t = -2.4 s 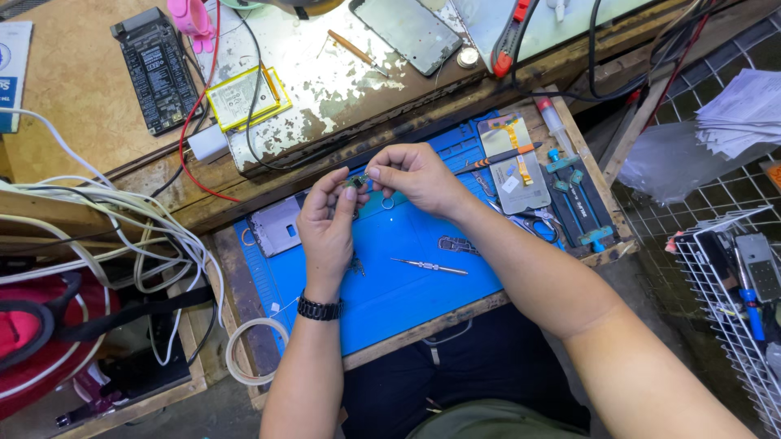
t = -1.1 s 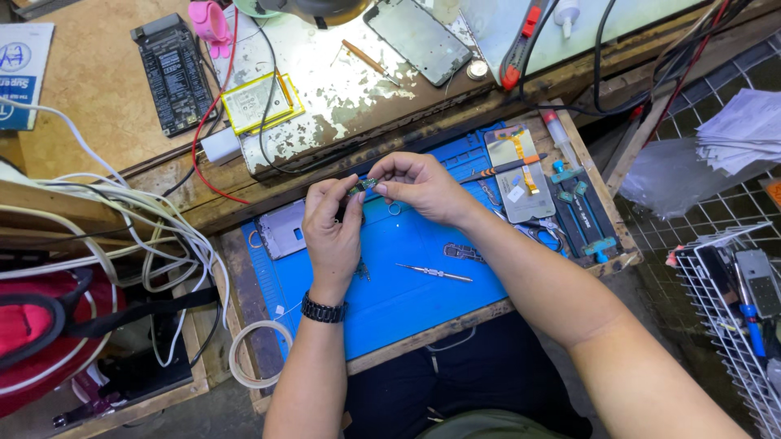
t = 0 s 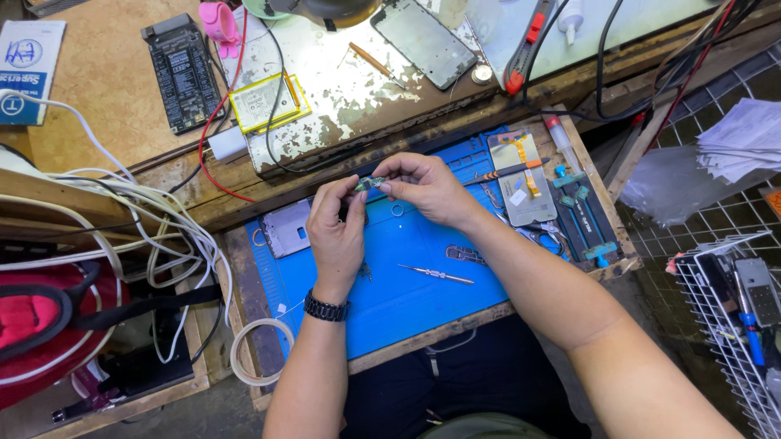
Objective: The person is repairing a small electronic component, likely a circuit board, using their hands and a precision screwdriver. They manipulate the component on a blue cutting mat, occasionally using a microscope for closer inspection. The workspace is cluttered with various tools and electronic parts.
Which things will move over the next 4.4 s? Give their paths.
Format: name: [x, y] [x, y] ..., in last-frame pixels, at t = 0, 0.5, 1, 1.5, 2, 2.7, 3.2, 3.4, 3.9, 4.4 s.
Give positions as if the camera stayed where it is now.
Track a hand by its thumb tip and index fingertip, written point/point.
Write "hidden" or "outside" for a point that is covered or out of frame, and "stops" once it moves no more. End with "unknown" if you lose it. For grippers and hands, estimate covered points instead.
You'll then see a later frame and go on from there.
left hand: [364, 194]/[357, 178] [361, 192]/[364, 181] [358, 191]/[361, 180] [360, 191]/[362, 181] [365, 195]/[361, 178] [368, 195]/[356, 168] [365, 191]/[364, 187] stops
right hand: [385, 186]/[377, 176] [385, 181]/[377, 184] [384, 178]/[378, 184] [383, 180]/[376, 184] stops

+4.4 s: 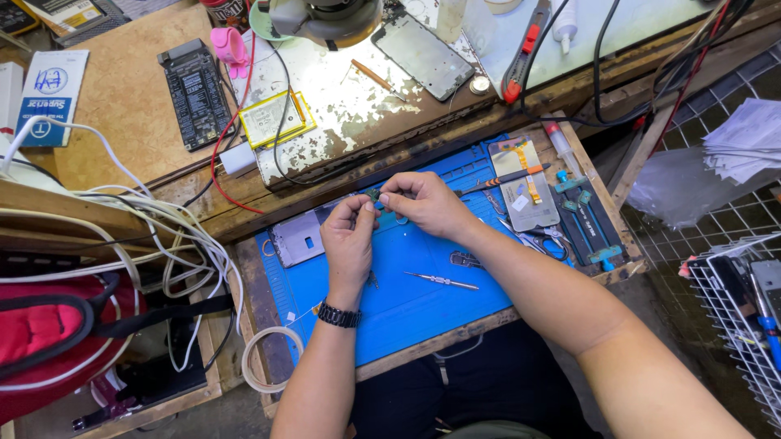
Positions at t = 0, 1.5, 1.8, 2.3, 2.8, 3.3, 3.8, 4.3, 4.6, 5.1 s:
left hand: [369, 204]/[373, 200] [371, 204]/[374, 201] [371, 204]/[373, 202] [371, 203]/[374, 203] [369, 202]/[377, 202] [374, 207]/[376, 207] [362, 218]/[354, 190] [366, 215]/[359, 199] stops
right hand: [383, 199]/[381, 201] [382, 202]/[381, 208] [382, 202]/[381, 208] [382, 201]/[381, 207] [382, 200]/[380, 207] [384, 206]/[383, 209] [376, 204]/[374, 204] [376, 197]/[373, 196] [375, 193]/[371, 196] [375, 194]/[367, 189]

